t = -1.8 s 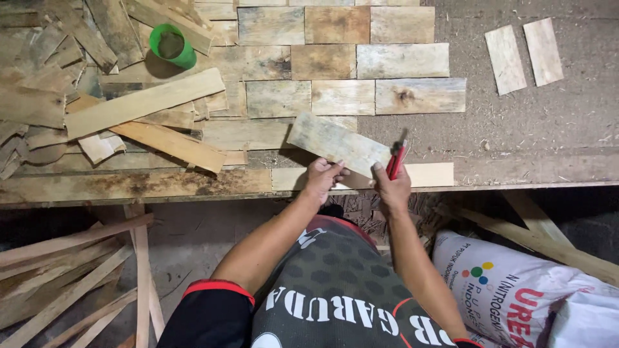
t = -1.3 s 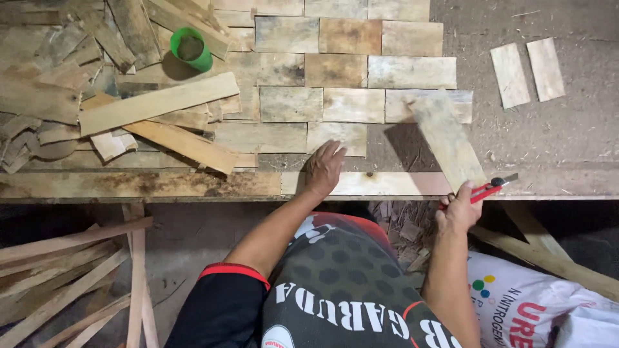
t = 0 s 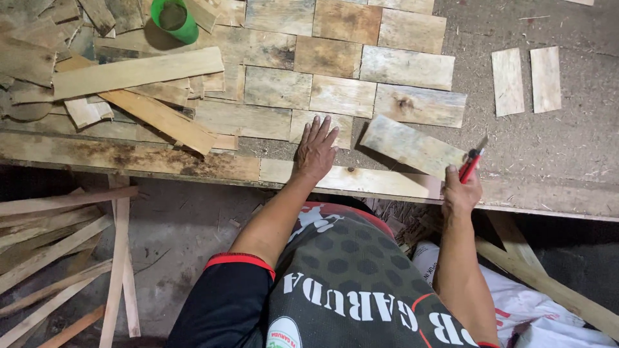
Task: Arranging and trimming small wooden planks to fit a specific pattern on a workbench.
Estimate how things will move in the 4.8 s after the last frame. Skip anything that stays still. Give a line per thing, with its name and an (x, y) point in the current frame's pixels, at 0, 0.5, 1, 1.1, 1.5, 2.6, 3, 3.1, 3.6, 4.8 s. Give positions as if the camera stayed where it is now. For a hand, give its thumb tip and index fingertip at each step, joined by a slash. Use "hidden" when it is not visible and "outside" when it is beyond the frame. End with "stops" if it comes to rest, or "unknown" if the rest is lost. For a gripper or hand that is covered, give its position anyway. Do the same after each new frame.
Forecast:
red utility knife: (472, 162) (456, 140) (458, 145) (462, 148) (470, 157) (467, 139) (458, 134) (458, 133) (454, 135) (452, 136)
wide gray-stained wooden plank: (413, 148) (400, 141) (399, 143) (400, 146) (405, 152) (407, 143) (401, 141) (401, 141) (397, 141) (392, 141)
left hand: (336, 150)/(337, 128) (339, 151)/(338, 129) (339, 150)/(338, 132) (339, 151)/(338, 133) (348, 150)/(339, 135) (351, 152)/(339, 132) (353, 148)/(348, 126) (353, 148)/(357, 124) stops
right hand: (450, 166)/(459, 163) (437, 148)/(441, 149) (441, 154)/(446, 148) (443, 157)/(450, 151) (454, 163)/(455, 162) (450, 152)/(457, 150) (444, 148)/(450, 145) (443, 148)/(449, 143) (439, 149)/(445, 144) (436, 147)/(441, 148)

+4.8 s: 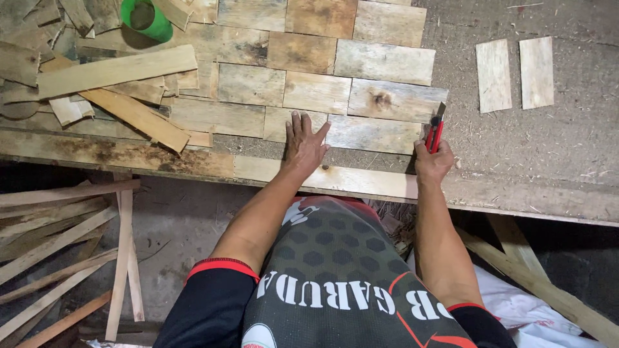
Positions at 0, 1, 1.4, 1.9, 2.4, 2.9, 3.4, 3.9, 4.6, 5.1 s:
red utility knife: (435, 130) (438, 129) (435, 129) (462, 125) (474, 98) (473, 94) (475, 97) (498, 123) (438, 153) (368, 186)
wide gray-stained wooden plank: (373, 134) (374, 133) (372, 134) (383, 124) stops
left hand: (328, 145)/(328, 120) (308, 139)/(328, 118) (310, 140)/(327, 118) (316, 135)/(324, 104) (362, 116)/(359, 95) (367, 113)/(360, 95) (366, 111)/(360, 90) (308, 152)/(301, 143) (241, 165)/(238, 161) (208, 106)/(199, 95)
right hand: (418, 141)/(424, 143) (418, 140)/(426, 140) (416, 141)/(424, 141) (439, 132)/(449, 130) (453, 108)/(462, 104) (451, 106)/(459, 104) (454, 108)/(463, 102) (472, 130)/(476, 130) (417, 162)/(423, 160) (352, 197)/(358, 197)

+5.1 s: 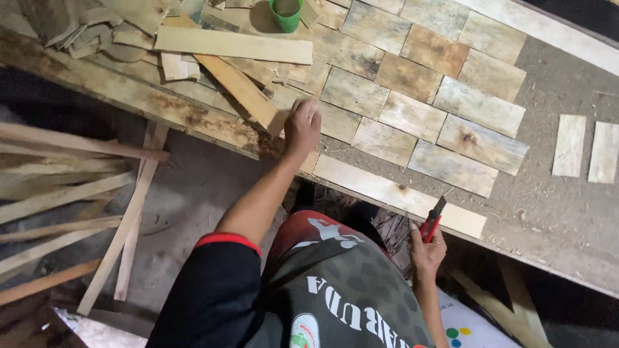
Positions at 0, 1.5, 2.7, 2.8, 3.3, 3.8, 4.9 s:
red utility knife: (432, 220) (420, 248) (369, 128) (365, 129) (358, 139) (355, 146) (425, 213)
bunch of thin wooden slats: (309, 12) outside (357, 110) (351, 111) (341, 122) (325, 129) (248, 76)
left hand: (317, 112)/(314, 100) (299, 20)/(299, 11) (329, 161)/(328, 151) (332, 168)/(331, 156) (339, 156)/(339, 153) (339, 154)/(335, 147) (283, 72)/(278, 66)
right hand: (414, 227)/(419, 228) (401, 248)/(404, 249) (353, 141)/(357, 138) (348, 142)/(353, 136) (343, 151)/(351, 143) (348, 155)/(350, 146) (412, 219)/(413, 219)

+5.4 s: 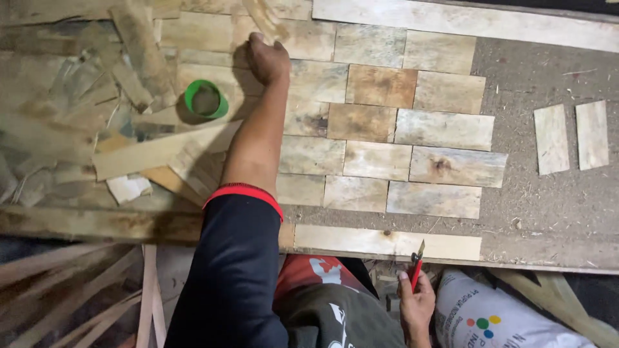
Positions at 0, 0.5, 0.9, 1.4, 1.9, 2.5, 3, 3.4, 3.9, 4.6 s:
red utility knife: (417, 268) (409, 284) (415, 279) (425, 240) (411, 248) (383, 213) (374, 208) (370, 205) (371, 199) (368, 196)
narrow tan wooden strip: (261, 14) (258, 9) (248, 12) (336, 172) (349, 230) (328, 196) (320, 190) (317, 189) stops
left hand: (278, 42)/(264, 37) (284, 34)/(258, 29) (260, 31)/(263, 37) (301, 200)/(302, 196) (304, 240)/(303, 228) (274, 229)/(273, 219) (279, 230)/(277, 214) stops
right hand: (403, 274)/(404, 274) (396, 287)/(399, 282) (401, 278)/(403, 276) (407, 236)/(411, 227) (390, 251)/(389, 246) (365, 220)/(369, 215) (357, 210)/(359, 210) (356, 210)/(357, 207) (356, 208)/(362, 205) (355, 208)/(362, 206)

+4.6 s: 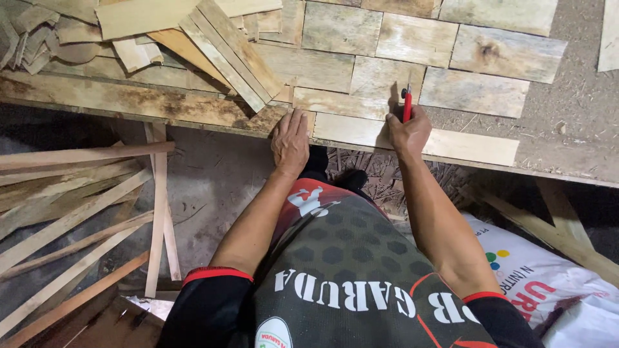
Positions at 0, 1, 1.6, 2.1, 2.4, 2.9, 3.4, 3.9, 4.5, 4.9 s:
red utility knife: (407, 102) (420, 106) (411, 114) (409, 113) (387, 112) (384, 124) (456, 181) (445, 191) (417, 168) (379, 149)
left hand: (307, 135)/(303, 114) (344, 139)/(337, 109) (344, 140)/(336, 109) (349, 138)/(342, 106) (353, 138)/(344, 105) (347, 132)/(342, 108) (403, 237)/(397, 216) outside (289, 206)/(320, 184) (276, 148)/(299, 135)
right hand: (390, 118)/(399, 115) (401, 114)/(405, 113) (395, 125)/(396, 121) (395, 122)/(396, 115) (389, 123)/(385, 107) (384, 140)/(387, 112) (447, 193)/(466, 172) (437, 204)/(454, 181) (409, 184)/(427, 161) (376, 166)/(396, 141)

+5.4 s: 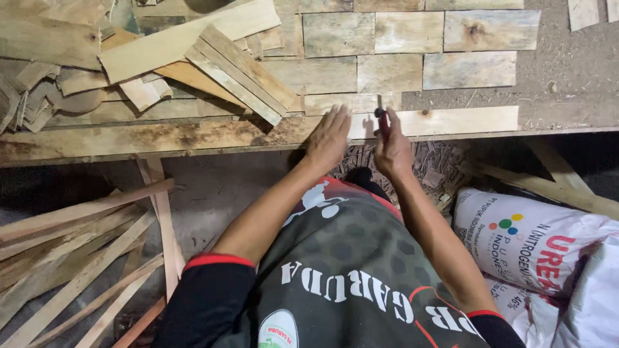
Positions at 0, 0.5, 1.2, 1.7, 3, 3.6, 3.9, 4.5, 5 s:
red utility knife: (382, 119) (365, 114) (362, 112) (360, 110) (362, 108) (385, 108) (372, 103) stops
left hand: (345, 137)/(348, 114) (350, 132)/(355, 112) (347, 131)/(354, 112) (347, 130)/(353, 110) (350, 132)/(355, 109) (359, 131)/(357, 105) (364, 131)/(353, 102) stops
right hand: (383, 134)/(391, 108) (370, 136)/(372, 109) (368, 139)/(370, 108) (366, 128)/(368, 107) (370, 125)/(366, 105) (412, 115)/(396, 107) (399, 110)/(380, 95) (398, 109)/(377, 94) (400, 102)/(377, 91)

